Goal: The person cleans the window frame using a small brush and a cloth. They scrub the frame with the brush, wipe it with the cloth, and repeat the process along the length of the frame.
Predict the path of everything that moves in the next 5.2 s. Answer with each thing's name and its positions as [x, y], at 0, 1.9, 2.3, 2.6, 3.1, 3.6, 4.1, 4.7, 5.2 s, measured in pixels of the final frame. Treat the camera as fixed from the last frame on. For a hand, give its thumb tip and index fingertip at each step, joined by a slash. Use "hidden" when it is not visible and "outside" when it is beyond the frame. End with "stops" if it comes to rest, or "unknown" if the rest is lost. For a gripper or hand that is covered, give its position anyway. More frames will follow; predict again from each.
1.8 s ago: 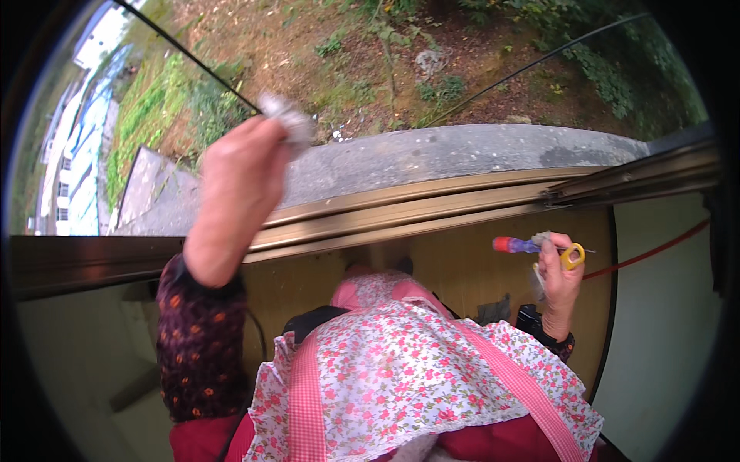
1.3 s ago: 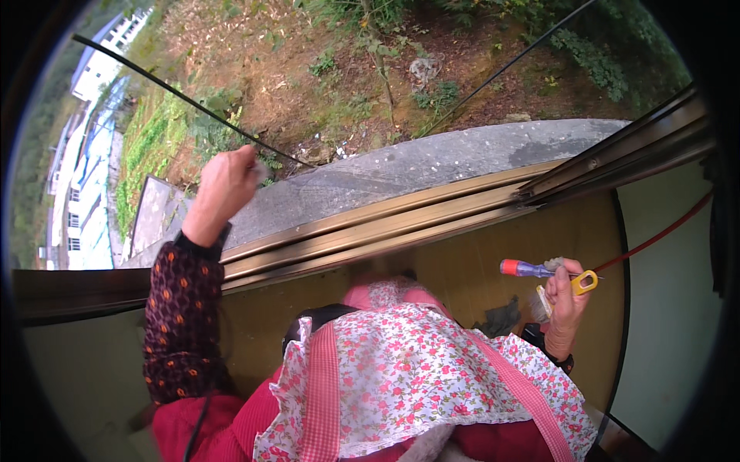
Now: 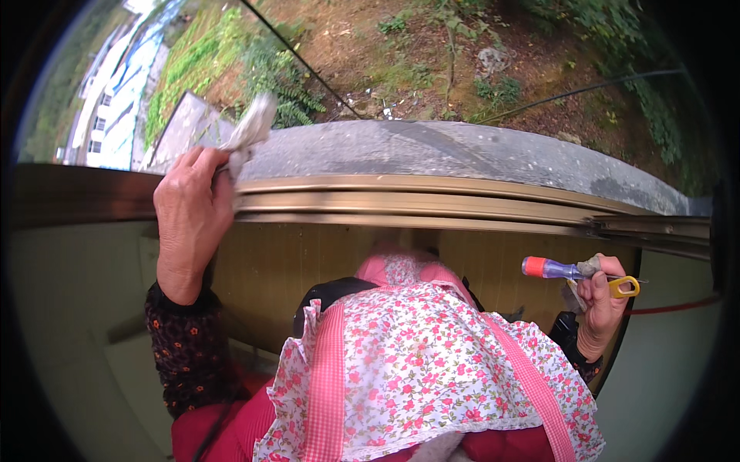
white cloth: [246, 136] [286, 231] [279, 215] [251, 210] [250, 211] [289, 211] [239, 208] [251, 216] [272, 224]
screwdriver with purple and red handle: [562, 270] [339, 171] [290, 196] [257, 193] [259, 199] [318, 168] [251, 212] [351, 88] [398, 48]
small brush with yellow handle: [617, 289] [394, 133] [329, 195] [279, 199] [283, 205] [351, 125] [274, 232] [399, 79] [453, 33]
left hand: [222, 181]/[223, 173] [268, 232]/[263, 212] [281, 230]/[260, 206] [282, 244]/[254, 212] [286, 236]/[272, 224] [327, 257]/[328, 246] [276, 246]/[245, 219] [256, 233]/[245, 225] [274, 238]/[268, 231]
right hand: [595, 273]/[589, 266] [384, 156]/[344, 152] [333, 199]/[303, 188] [293, 197]/[269, 188] [295, 201]/[274, 196] [342, 168]/[318, 164] [280, 226]/[280, 212] [387, 97]/[363, 85] [434, 54]/[404, 39]

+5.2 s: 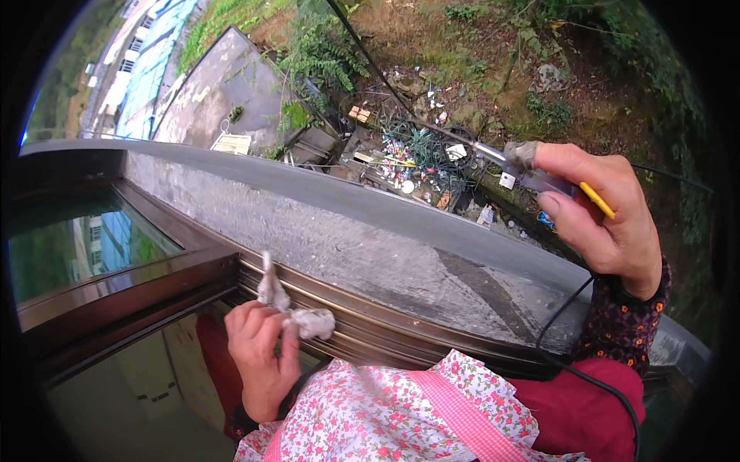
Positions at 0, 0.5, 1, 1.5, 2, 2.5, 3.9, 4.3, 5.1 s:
white cloth: [289, 310] [277, 301] [278, 298] [277, 294] [189, 324] [308, 256] [297, 283] [268, 234] [294, 261]
screwdriver with purple and red handle: [515, 166] [528, 151] [522, 150] [522, 156] [435, 286] [400, 284] [242, 346] [238, 362] [241, 362]
small brush with yellow handle: [597, 200] [617, 189] [606, 182] [605, 181] [531, 291] [491, 288] [343, 291] [284, 246] [264, 246]
left hand: [290, 326]/[284, 319] [277, 323]/[271, 316] [277, 319]/[270, 313] [287, 315]/[273, 310] [179, 354]/[174, 336] [308, 276]/[304, 277] [191, 333]/[206, 304] [200, 348]/[203, 335] [205, 352]/[211, 338]
right hand: [555, 205]/[530, 159] [571, 195]/[547, 147] [560, 186]/[539, 140] [557, 188]/[536, 142] [472, 306]/[420, 274] [450, 305]/[409, 282] [327, 292]/[302, 283] [295, 238]/[292, 231] [281, 240]/[280, 230]

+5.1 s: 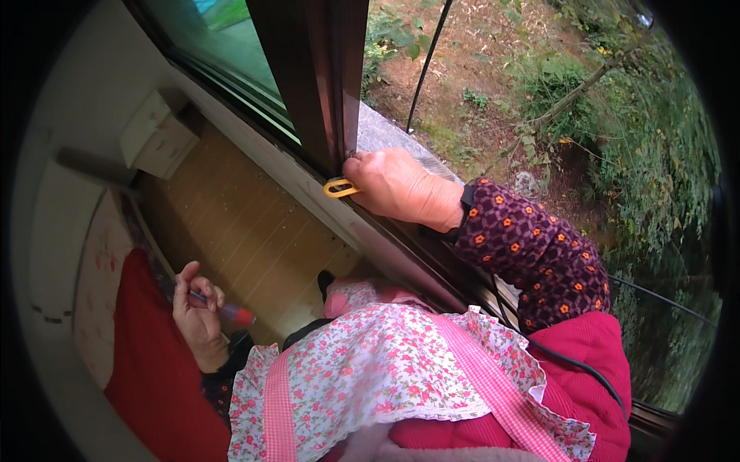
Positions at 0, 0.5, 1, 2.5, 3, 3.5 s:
white cloth: [389, 205] [419, 225] [355, 224] [418, 232] [406, 212] [364, 232]
screwdriver with purple and red handle: [215, 305] [243, 296] [255, 304] [335, 253] [392, 227] [463, 227]
small brush with yellow handle: [341, 187] [462, 206] [360, 211] [451, 225] [420, 235] [517, 236]
left hand: [174, 277]/[193, 262] [204, 256]/[236, 251] [225, 258]/[255, 260] [267, 204]/[340, 198] [405, 188]/[417, 151] [340, 238]/[335, 238]
right hand: [363, 189]/[369, 180] [442, 218]/[450, 210] [378, 219]/[364, 206] [437, 255]/[424, 197] [414, 256]/[404, 241] [494, 243]/[477, 212]

